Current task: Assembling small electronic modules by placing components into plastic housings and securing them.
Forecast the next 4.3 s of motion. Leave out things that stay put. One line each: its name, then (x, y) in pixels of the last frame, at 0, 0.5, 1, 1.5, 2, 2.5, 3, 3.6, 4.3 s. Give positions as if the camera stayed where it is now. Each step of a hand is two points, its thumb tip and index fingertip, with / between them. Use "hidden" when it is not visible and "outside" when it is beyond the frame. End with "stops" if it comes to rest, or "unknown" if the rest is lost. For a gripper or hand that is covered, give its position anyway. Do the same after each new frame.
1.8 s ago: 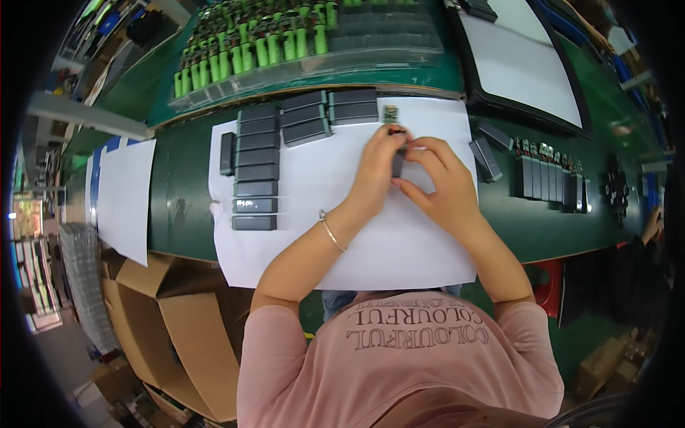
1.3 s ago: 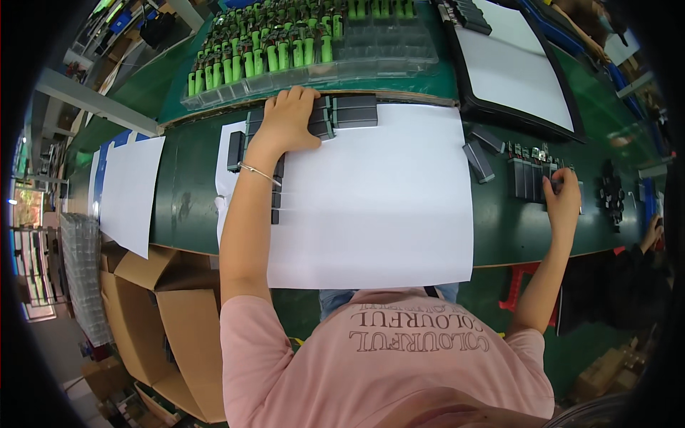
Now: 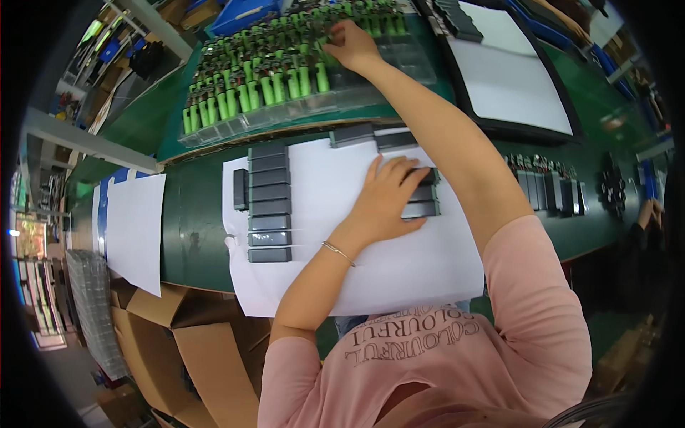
dark grey plastic housing: (417, 210) (439, 221) (464, 237) (463, 230) (545, 200) (548, 190) (557, 194) stops
green battery with circuit board: (327, 45) (482, 181) (468, 222) (456, 210) hidden hidden hidden hidden hidden
left hand: (421, 218)/(425, 170) (436, 232)/(435, 211) (461, 245)/(470, 218) (455, 208)/(466, 213) (478, 215)/(473, 174) (420, 203)/(424, 168) (421, 204)/(430, 169) (486, 233)/(507, 212) (524, 213)/(531, 166)
right hand: (322, 45)/(333, 31) (480, 181)/(481, 158) (467, 240)/(472, 210) (456, 244)/(473, 226) (526, 200)/(544, 179) (543, 191)/(561, 176) (552, 195)/(571, 185) (547, 196)/(575, 186) (547, 200)/(578, 189)

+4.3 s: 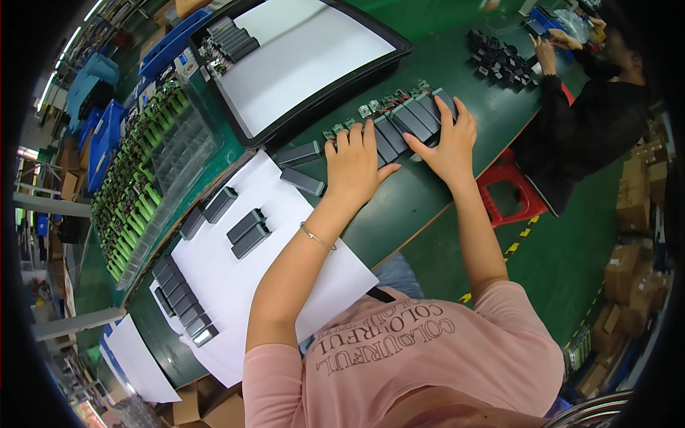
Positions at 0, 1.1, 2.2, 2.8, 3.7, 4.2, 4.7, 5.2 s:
dark grey plastic housing: (250, 241) (250, 241) (250, 241) (250, 241) (255, 240) (253, 244) (260, 228) (272, 226)
green battery with circuit board: hidden hidden hidden hidden hidden (165, 155) (274, 186) (279, 197)
row of grey housings with circuit boards: (394, 133) (406, 123) (448, 64) (448, 34) (377, 66) (377, 66) hidden hidden
left hand: (395, 167)/(366, 121) (406, 167)/(377, 103) (459, 100)/(453, 71) (458, 68)/(458, 43) (283, 249)/(271, 233) (274, 239)/(256, 228) (277, 223)/(260, 206) (286, 229)/(275, 209)
right hand: (411, 136)/(441, 98) (448, 111)/(455, 99) (460, 55)/(460, 49) (472, 31)/(476, 36) (171, 175)/(177, 161) (162, 158)/(167, 148) (274, 183)/(273, 168) (278, 200)/(278, 177)

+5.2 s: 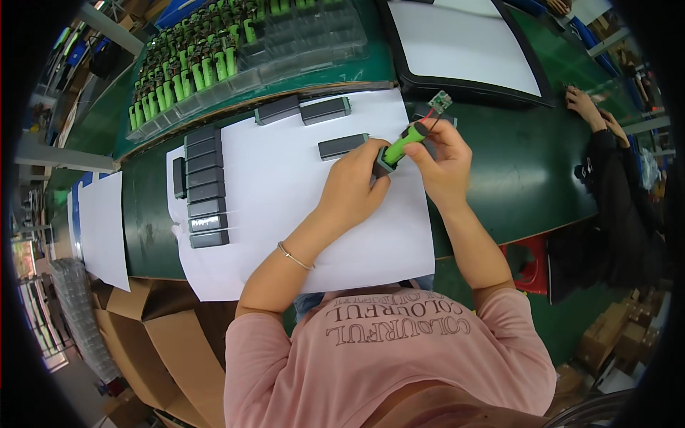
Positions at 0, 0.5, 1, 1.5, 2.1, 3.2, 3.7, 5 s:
dark grey plastic housing: (381, 166) (357, 172) (407, 156) (542, 163) (531, 163) stops
green battery with circuit board: (405, 143) (360, 157) hidden hidden hidden hidden hidden hidden
dark grey plastic housing: (209, 239) (209, 239) (209, 239) (215, 236) (297, 208) (290, 203) (350, 174) (365, 161)
dark grey plastic housing: (208, 224) (208, 224) (208, 224) (214, 218) (287, 207) (289, 185) (354, 158) (342, 156)
dark grey plastic housing: (207, 208) (207, 208) (207, 208) (213, 203) (268, 212) (261, 156) (255, 158) (255, 158)
dark grey plastic housing: (205, 192) (205, 192) (205, 192) (212, 187) (258, 213) (253, 143) (247, 144) (247, 144)
left hand: (382, 176)/(386, 151) (355, 148)/(375, 159) (387, 187)/(380, 129) (212, 246)/(197, 188) (257, 190)/(280, 176) (258, 163)/(259, 131) (357, 199)/(357, 177) (379, 169)/(374, 146)
right hand: (404, 146)/(414, 125) (366, 183)/(382, 147) (410, 165)/(422, 148) (535, 153)/(545, 154) (332, 233)/(324, 212) (314, 204)/(297, 182) (377, 170)/(361, 143) (396, 147)/(402, 115)

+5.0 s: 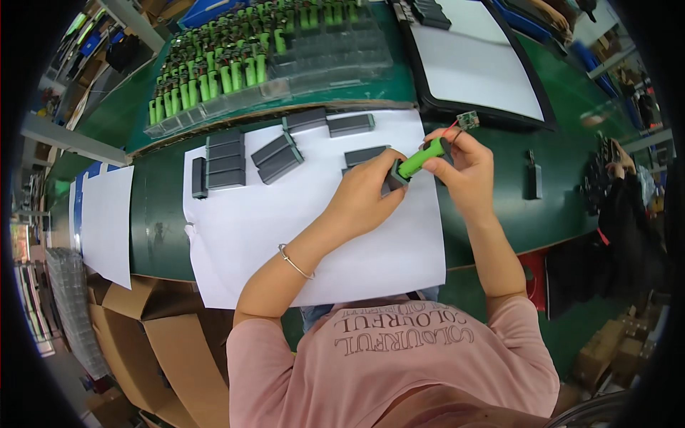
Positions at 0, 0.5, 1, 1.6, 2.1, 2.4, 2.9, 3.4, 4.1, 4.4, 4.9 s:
dark grey plastic housing: (367, 156) (367, 156) (367, 156) (367, 156) (367, 156) (367, 156) (367, 156) (367, 156) (367, 156) (367, 156) (375, 168)
dark grey plastic housing: (394, 178) (409, 219) (500, 187) (508, 185) (515, 183) stops
green battery with circuit board: (422, 158) (412, 199) hidden hidden hidden hidden hidden hidden hidden hidden hidden
dark grey plastic housing: (359, 171) (359, 171) (359, 171) (382, 201) (380, 191) (376, 187) (382, 196) (377, 204) (369, 203) (400, 194) (511, 181)
green battery with circuit board: hidden hidden hidden hidden (360, 19) (402, 159) (416, 170) (390, 184) (373, 187) (404, 188) hidden
left hand: (402, 185)/(399, 164) (411, 195)/(422, 208) (428, 195)/(429, 168) (379, 204)/(385, 190) (386, 201)/(382, 174) (386, 195)/(382, 174) (387, 207)/(387, 187) (389, 192)/(401, 178) (374, 182)/(384, 191) (386, 184)/(401, 166) (380, 183)/(378, 166)
right hand: (421, 166)/(428, 137) (410, 234)/(427, 217) (490, 190)/(501, 183) (374, 26)/(384, 20) (361, 19)/(375, 11) (409, 152)/(409, 131) (418, 170)/(422, 153) (392, 190)/(388, 174) (379, 223)/(388, 203) (392, 218)/(406, 205) (509, 165)/(519, 167)

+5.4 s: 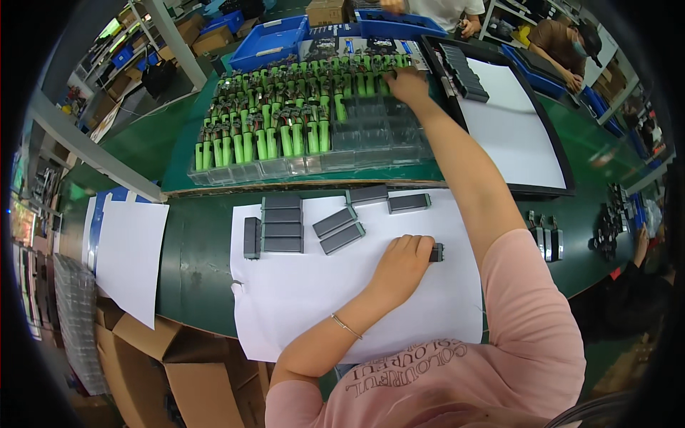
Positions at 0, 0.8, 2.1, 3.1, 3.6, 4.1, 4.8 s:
dark grey plastic housing: (424, 253) (417, 250) (410, 248) (530, 240) stops
green battery with circuit board: (385, 85) (448, 226) (414, 230) hidden hidden hidden hidden
dark grey plastic housing: (341, 238) (341, 238) (341, 238) (407, 227) (362, 231) (377, 236) (411, 277)
green battery with circuit board: hidden hidden hidden hidden hidden (331, 99) (440, 234)
left hand: (428, 260)/(426, 246) (427, 256)/(424, 239) (415, 233)/(427, 237) (388, 208)/(408, 201) (325, 192)/(371, 204) (333, 190)/(391, 194) (402, 215)/(422, 256)
right hand: (388, 75)/(396, 69) (455, 227)/(454, 204) (418, 279)/(429, 265) (456, 188)/(465, 180) (329, 104)/(346, 98) (337, 97)/(345, 87) (444, 239)/(432, 218)

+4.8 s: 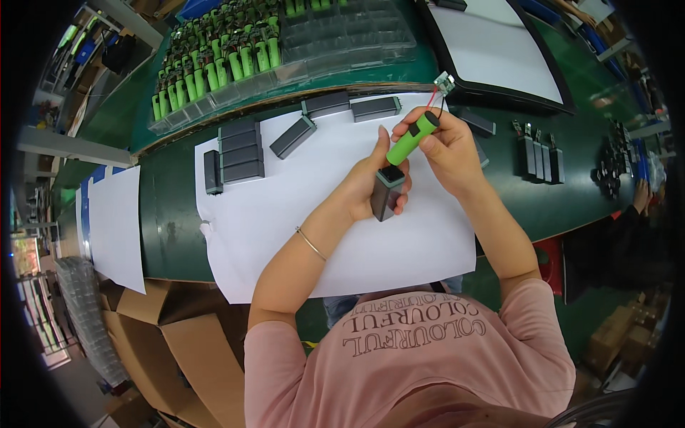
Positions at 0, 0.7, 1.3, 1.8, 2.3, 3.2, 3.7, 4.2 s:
dark grey plastic housing: (557, 166) (557, 166) (557, 166) (557, 166) (557, 166) (564, 151) (562, 149) (560, 145)
dark grey plastic housing: (527, 158) (527, 158) (527, 158) (527, 158) (533, 156) (542, 153) (540, 151) (538, 146)
dark grey plastic housing: (546, 164) (546, 164) (546, 164) (546, 164) (546, 164) (556, 151) (555, 149) (553, 145)
dark grey plastic housing: (537, 162) (537, 162) (537, 162) (537, 162) (542, 158) (550, 152) (548, 149) (545, 145)
dark grey plastic housing: (386, 193) (392, 173) (395, 167) (368, 159) (521, 163) hidden hidden hidden
green battery with circuit board: (412, 138) (407, 153) (379, 168) hidden hidden hidden hidden hidden
dark grey plastic housing: (471, 148) (471, 148) (471, 148) (471, 148) (471, 148) (471, 148) (399, 139) (360, 134)
left hand: (371, 124)/(400, 170) (409, 190)/(407, 161) (377, 155)/(393, 161) (335, 135)/(362, 137) (406, 185)/(410, 152) (442, 197)/(462, 172) (407, 134)/(419, 124) (372, 122)/(375, 115)
right hand: (416, 142)/(402, 122) (405, 168)/(396, 144) (380, 194)/(373, 159) (363, 185)/(373, 159) (506, 158)/(518, 159) (533, 154)/(560, 146) (461, 58)/(465, 43) outside

